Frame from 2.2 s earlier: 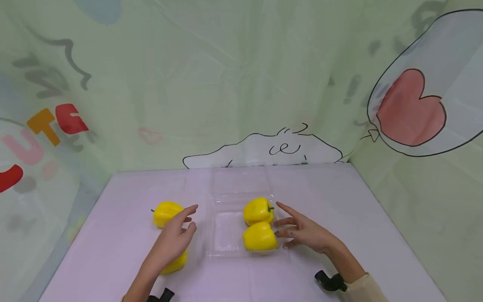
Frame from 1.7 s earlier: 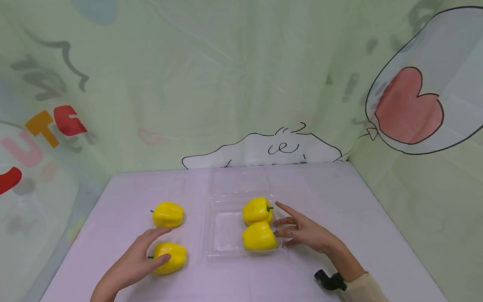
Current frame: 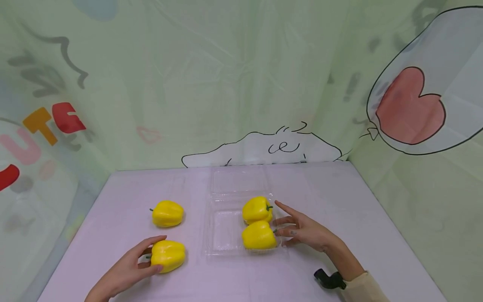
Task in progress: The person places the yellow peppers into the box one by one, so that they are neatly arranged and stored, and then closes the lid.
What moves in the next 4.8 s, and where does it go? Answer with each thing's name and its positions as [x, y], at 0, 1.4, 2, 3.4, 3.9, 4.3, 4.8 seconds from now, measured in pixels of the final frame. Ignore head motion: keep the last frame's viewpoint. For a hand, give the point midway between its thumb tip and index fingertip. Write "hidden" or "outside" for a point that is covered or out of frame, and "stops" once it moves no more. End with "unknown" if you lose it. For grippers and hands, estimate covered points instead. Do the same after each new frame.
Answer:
yellow bell pepper: [168, 256] [186, 233] [207, 227] [226, 234] stops
left hand: [177, 251] [195, 228] [214, 223] [235, 228] stops

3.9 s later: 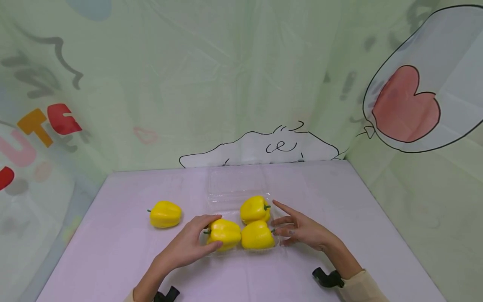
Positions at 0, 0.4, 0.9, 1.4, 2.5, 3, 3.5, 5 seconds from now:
left hand: [233, 229] [234, 230] [233, 231] [234, 231] [233, 232] [233, 234] [234, 235] [176, 204]

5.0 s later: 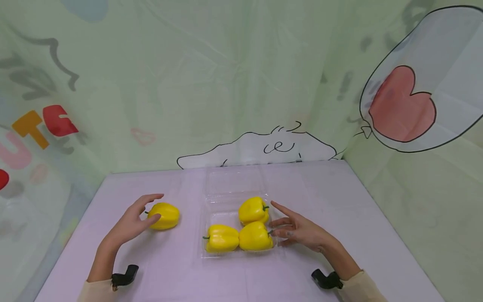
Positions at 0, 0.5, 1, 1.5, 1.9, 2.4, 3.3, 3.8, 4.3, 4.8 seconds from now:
yellow bell pepper: [164, 216] [163, 216] [164, 216] [164, 217] [172, 216] [185, 210] [206, 210] [213, 211] [218, 210] [220, 211]
left hand: [174, 205] [172, 209] [172, 210] [173, 210] [179, 209] [192, 205] [213, 207] [220, 207] [225, 206] [228, 208]

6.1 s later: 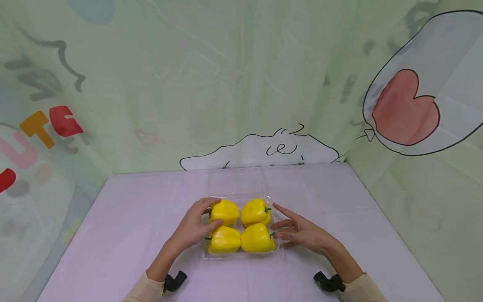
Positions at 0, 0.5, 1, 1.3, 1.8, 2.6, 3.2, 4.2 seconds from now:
left hand: [234, 211] [235, 211] [236, 211] [237, 211] [238, 212] [239, 212] [237, 211] [214, 188]

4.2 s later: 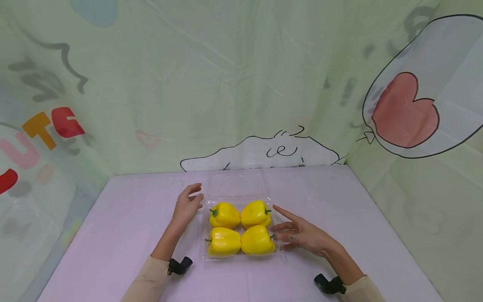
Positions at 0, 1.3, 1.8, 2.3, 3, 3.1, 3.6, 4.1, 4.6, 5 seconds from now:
clear plastic box with hinged lid: [240, 218] [241, 218] [241, 216] [240, 214] [240, 209] [240, 209] [240, 209] [240, 215] [242, 224] [242, 228]
left hand: [214, 189] [219, 188] [219, 187] [218, 185] [217, 183] [217, 183] [217, 186] [214, 194] [211, 207] [216, 226]

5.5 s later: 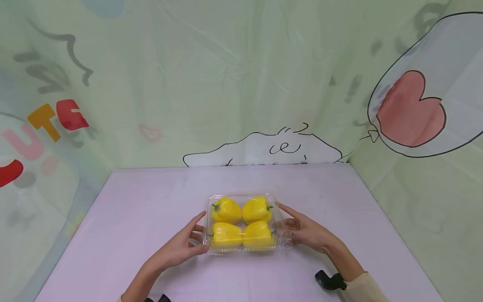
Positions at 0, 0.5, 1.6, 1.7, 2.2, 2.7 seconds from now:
left hand: [219, 227] [217, 249] stops
right hand: [288, 218] [288, 217] [296, 246] stops

